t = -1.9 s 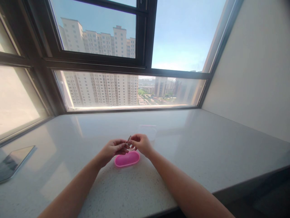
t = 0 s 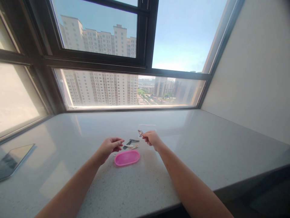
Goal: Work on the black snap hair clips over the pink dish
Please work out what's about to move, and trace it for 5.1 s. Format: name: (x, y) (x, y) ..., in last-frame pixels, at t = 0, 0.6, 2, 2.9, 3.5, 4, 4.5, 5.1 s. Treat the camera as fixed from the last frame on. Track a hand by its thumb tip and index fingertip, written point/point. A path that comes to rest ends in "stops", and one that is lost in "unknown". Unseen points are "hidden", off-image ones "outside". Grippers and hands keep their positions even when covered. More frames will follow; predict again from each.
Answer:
cream hair clip: (130, 146) (130, 146) (130, 146) (130, 146) hidden hidden (124, 144) (122, 142)
beige hair clip: (134, 148) (134, 148) (134, 148) (134, 148) (134, 148) (134, 145) (134, 142) (132, 140)
left hand: (124, 141)/(125, 142) (125, 143)/(125, 143) (123, 143)/(124, 142) (127, 151)/(130, 147) (125, 151)/(129, 151) (124, 150)/(128, 150) (122, 144)/(123, 144) (122, 140)/(120, 136)

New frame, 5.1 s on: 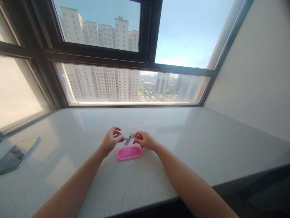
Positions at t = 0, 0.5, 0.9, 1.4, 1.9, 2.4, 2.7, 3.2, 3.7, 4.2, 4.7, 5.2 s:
left hand: (124, 135)/(121, 131) (128, 137)/(126, 133) (130, 139)/(130, 139) (127, 135)/(127, 136) (127, 136)/(126, 138) (127, 141)/(126, 138) (127, 141)/(127, 139) (128, 139)/(125, 137) (128, 139)/(127, 133) (129, 141)/(128, 130) stops
right hand: (133, 141)/(134, 139) (129, 144)/(129, 144) (129, 144)/(130, 142) (131, 141)/(134, 140) (132, 140)/(133, 139) (132, 140)/(134, 140) (132, 141)/(134, 140) (133, 143)/(134, 141) (133, 141)/(132, 129) (133, 144)/(132, 129) stops

